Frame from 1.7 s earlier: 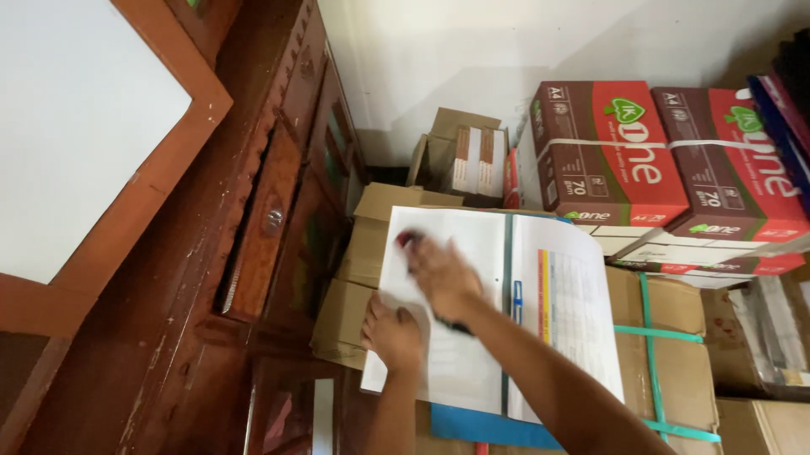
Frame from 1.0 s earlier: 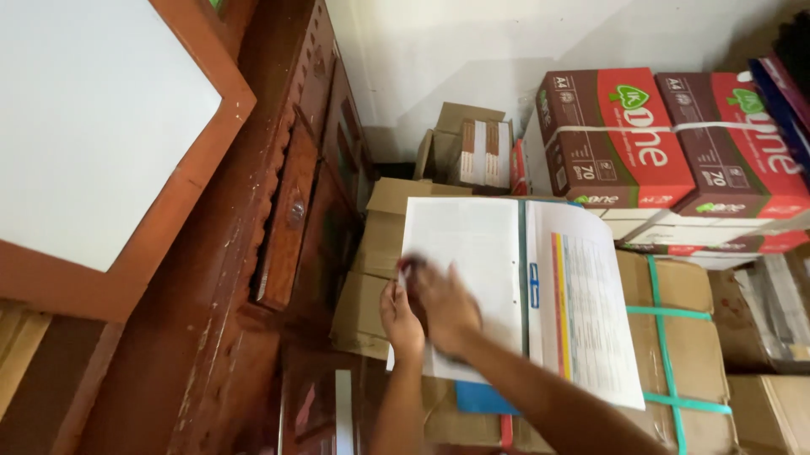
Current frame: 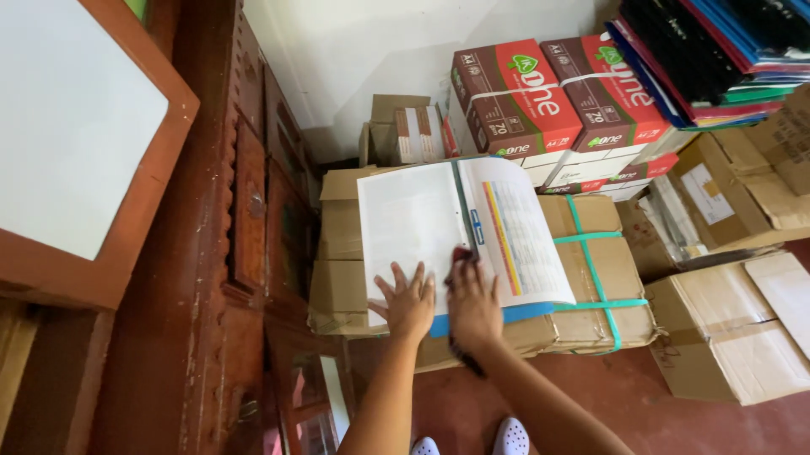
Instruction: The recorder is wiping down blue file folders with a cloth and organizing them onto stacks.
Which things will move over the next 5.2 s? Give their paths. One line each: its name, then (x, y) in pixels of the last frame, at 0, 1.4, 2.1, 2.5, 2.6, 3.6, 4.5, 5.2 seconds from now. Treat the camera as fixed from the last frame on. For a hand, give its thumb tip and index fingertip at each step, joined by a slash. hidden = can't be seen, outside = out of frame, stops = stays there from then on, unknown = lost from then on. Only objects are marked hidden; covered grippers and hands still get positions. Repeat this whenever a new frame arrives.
red plaid cloth: (463, 268) (544, 249) (513, 234) (518, 214) (525, 204) (502, 167) (549, 265) (565, 265)
left hand: (432, 283)/(422, 264) (517, 258)/(509, 235) (475, 268)/(457, 247) (472, 260)/(460, 237) (471, 254)/(458, 236) (461, 239)/(451, 216) (460, 242)/(454, 221) (494, 281)/(453, 262)
right hand: (452, 295)/(458, 264) (536, 272)/(539, 249) (523, 264)/(510, 238) (524, 236)/(513, 217) (523, 228)/(516, 207) (484, 187)/(486, 167) (519, 300)/(504, 289) (545, 266)/(548, 262)

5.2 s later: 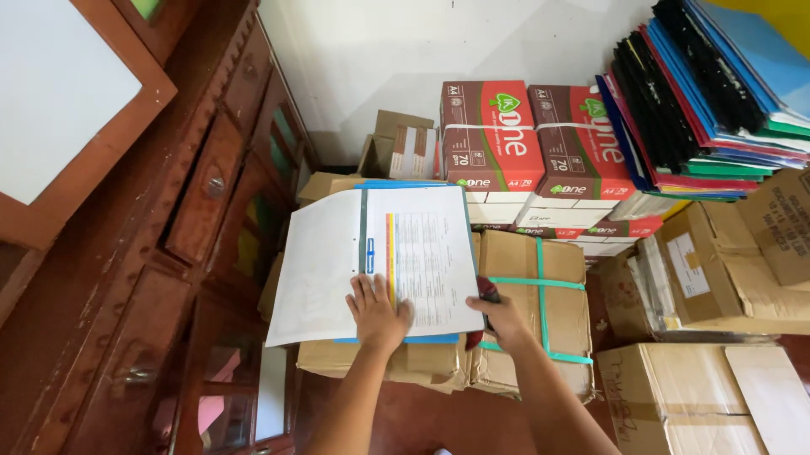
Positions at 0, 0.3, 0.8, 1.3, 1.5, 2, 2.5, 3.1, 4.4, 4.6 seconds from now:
red plaid cloth: (485, 303) (511, 268) (426, 247) (387, 259) (399, 263) (414, 262) (460, 238) (614, 229) (790, 96) (786, 91)
blue folder with blue fastener: (373, 263) (406, 255) (392, 250) (382, 256) (383, 257) (379, 257) (403, 240) (570, 229) (770, 80) (780, 78)
left hand: (409, 304)/(378, 277) (440, 294)/(423, 276) (389, 248)/(402, 251) (347, 276)/(333, 263) (343, 283)/(325, 260) (340, 276)/(334, 263) (370, 255)/(357, 244) (513, 249)/(495, 237) (687, 117)/(668, 92) (701, 109)/(681, 87)
right hand: (463, 301)/(471, 297) (492, 272)/(497, 251) (409, 271)/(416, 254) (360, 267)/(386, 259) (394, 271)/(417, 257) (408, 283)/(442, 271) (455, 259)/(475, 241) (616, 252)/(632, 229) (780, 122)/(799, 102) (779, 117)/(794, 98)

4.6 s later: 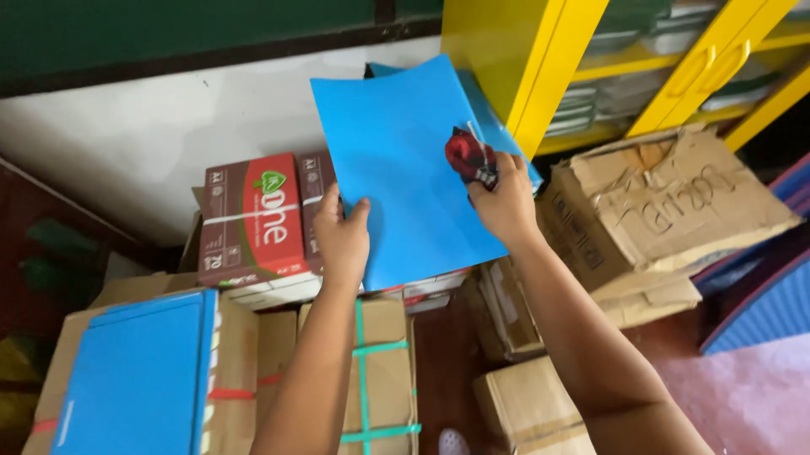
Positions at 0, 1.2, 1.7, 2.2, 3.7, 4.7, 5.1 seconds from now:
red plaid cloth: (471, 157) (469, 181) (460, 166) (442, 196) (118, 452) (151, 404) (157, 335)
blue folder with blue fastener: (411, 171) (438, 136) (433, 131) (439, 130) (467, 129) (467, 129) hidden
left hand: (370, 203)/(350, 179) (436, 186)/(415, 151) (435, 173)/(421, 162) (411, 201)/(392, 178) outside/(60, 430) (150, 406)/(139, 376) (140, 403)/(131, 377)
right hand: (471, 188)/(484, 161) (482, 197)/(464, 152) (471, 181)/(460, 146) (461, 215)/(447, 171) (162, 454)/(104, 428) (148, 433)/(140, 403) (151, 367)/(149, 337)

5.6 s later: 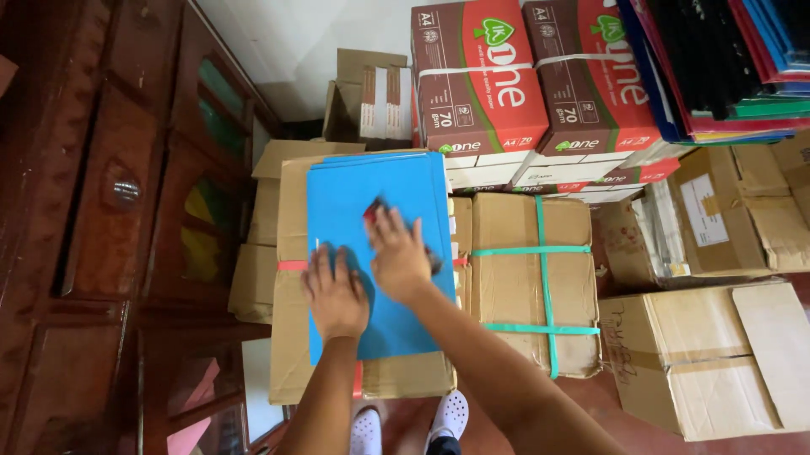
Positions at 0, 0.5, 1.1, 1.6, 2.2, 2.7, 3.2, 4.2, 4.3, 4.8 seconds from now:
red plaid cloth: (383, 221) (400, 234) (354, 181) (431, 194) (341, 190) (413, 169) (343, 288) (474, 261) (485, 260) (467, 289)
left hand: (356, 275)/(343, 248) (347, 272)/(328, 249) (338, 274)/(319, 248) (333, 269)/(315, 245) (328, 263)/(306, 244) (321, 265)/(309, 243) (318, 266)/(317, 248) (414, 361)/(408, 311) (403, 345)/(406, 320) (417, 369)/(403, 324)
right hand: (379, 260)/(369, 222) (390, 278)/(386, 243) (348, 215)/(351, 195) (402, 221)/(419, 191) (347, 225)/(341, 206) (397, 203)/(398, 174) (350, 330)/(345, 297) (477, 282)/(466, 262) (484, 281)/(477, 260) (462, 294)/(459, 279)

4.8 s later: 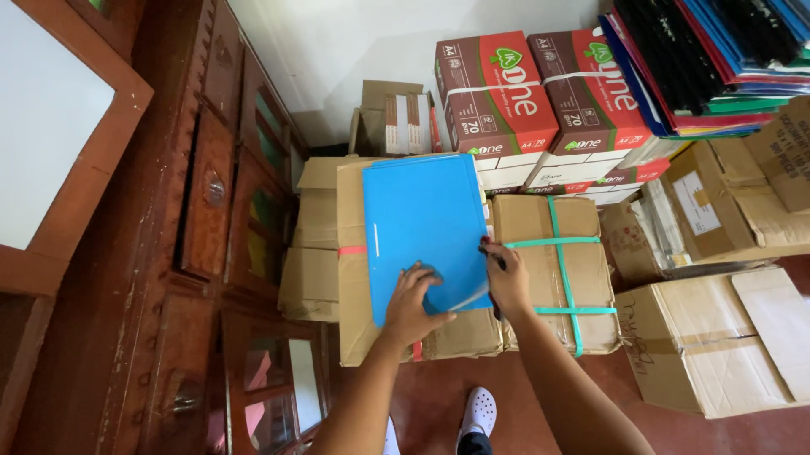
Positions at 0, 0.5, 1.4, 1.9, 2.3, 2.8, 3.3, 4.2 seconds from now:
red plaid cloth: (492, 257) (494, 265) (502, 306) (500, 317) (519, 308) (492, 318) (465, 315) (456, 319)
left hand: (458, 317)/(443, 282) (457, 316)/(439, 279) (461, 319)/(442, 276) (440, 298)/(435, 275) (451, 296)/(435, 273) (451, 294)/(437, 273) (451, 299)/(436, 273) (436, 293)/(428, 283)
right hand: (488, 261)/(485, 249) (488, 268)/(486, 251) (493, 298)/(503, 294) (495, 304)/(507, 303) (510, 298)/(526, 296) (486, 319)/(492, 312) (456, 320)/(461, 309) (449, 334)/(464, 323)

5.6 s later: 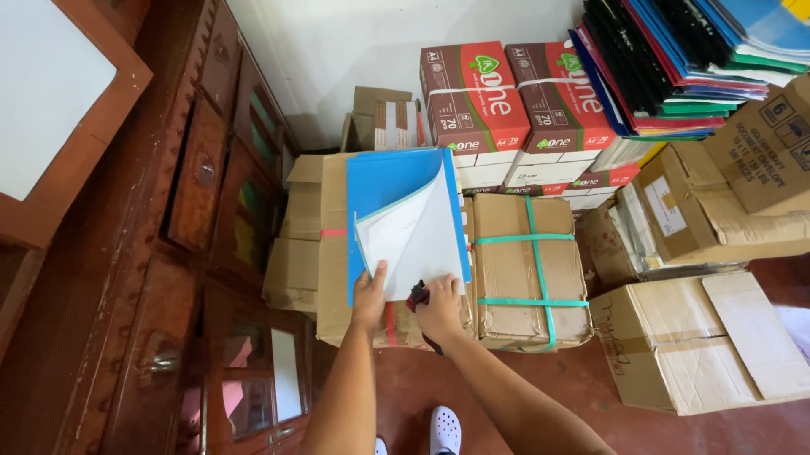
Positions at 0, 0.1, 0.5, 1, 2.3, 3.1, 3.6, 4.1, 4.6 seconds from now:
red plaid cloth: (419, 298) (419, 297) (406, 277) (397, 284) (419, 235) (376, 183) (369, 160) (385, 270) (395, 217)
blue folder with green fastener: (405, 227) (403, 226) (387, 224) (373, 230) (380, 228) stops
left hand: (383, 262)/(386, 267) (381, 264)/(384, 267) (347, 265)/(362, 259) (309, 283)/(312, 290) (395, 241)/(387, 221) (387, 228)/(357, 205) (383, 228)/(357, 205) (378, 219)/(366, 206) (393, 235)/(390, 213)
right hand: (421, 307)/(425, 295) (422, 305)/(422, 290) (416, 290)/(411, 248) (404, 311)/(384, 278) (421, 259)/(426, 234) (379, 204)/(376, 186) (368, 178)/(372, 163) (385, 285)/(378, 260) (409, 246)/(406, 219)

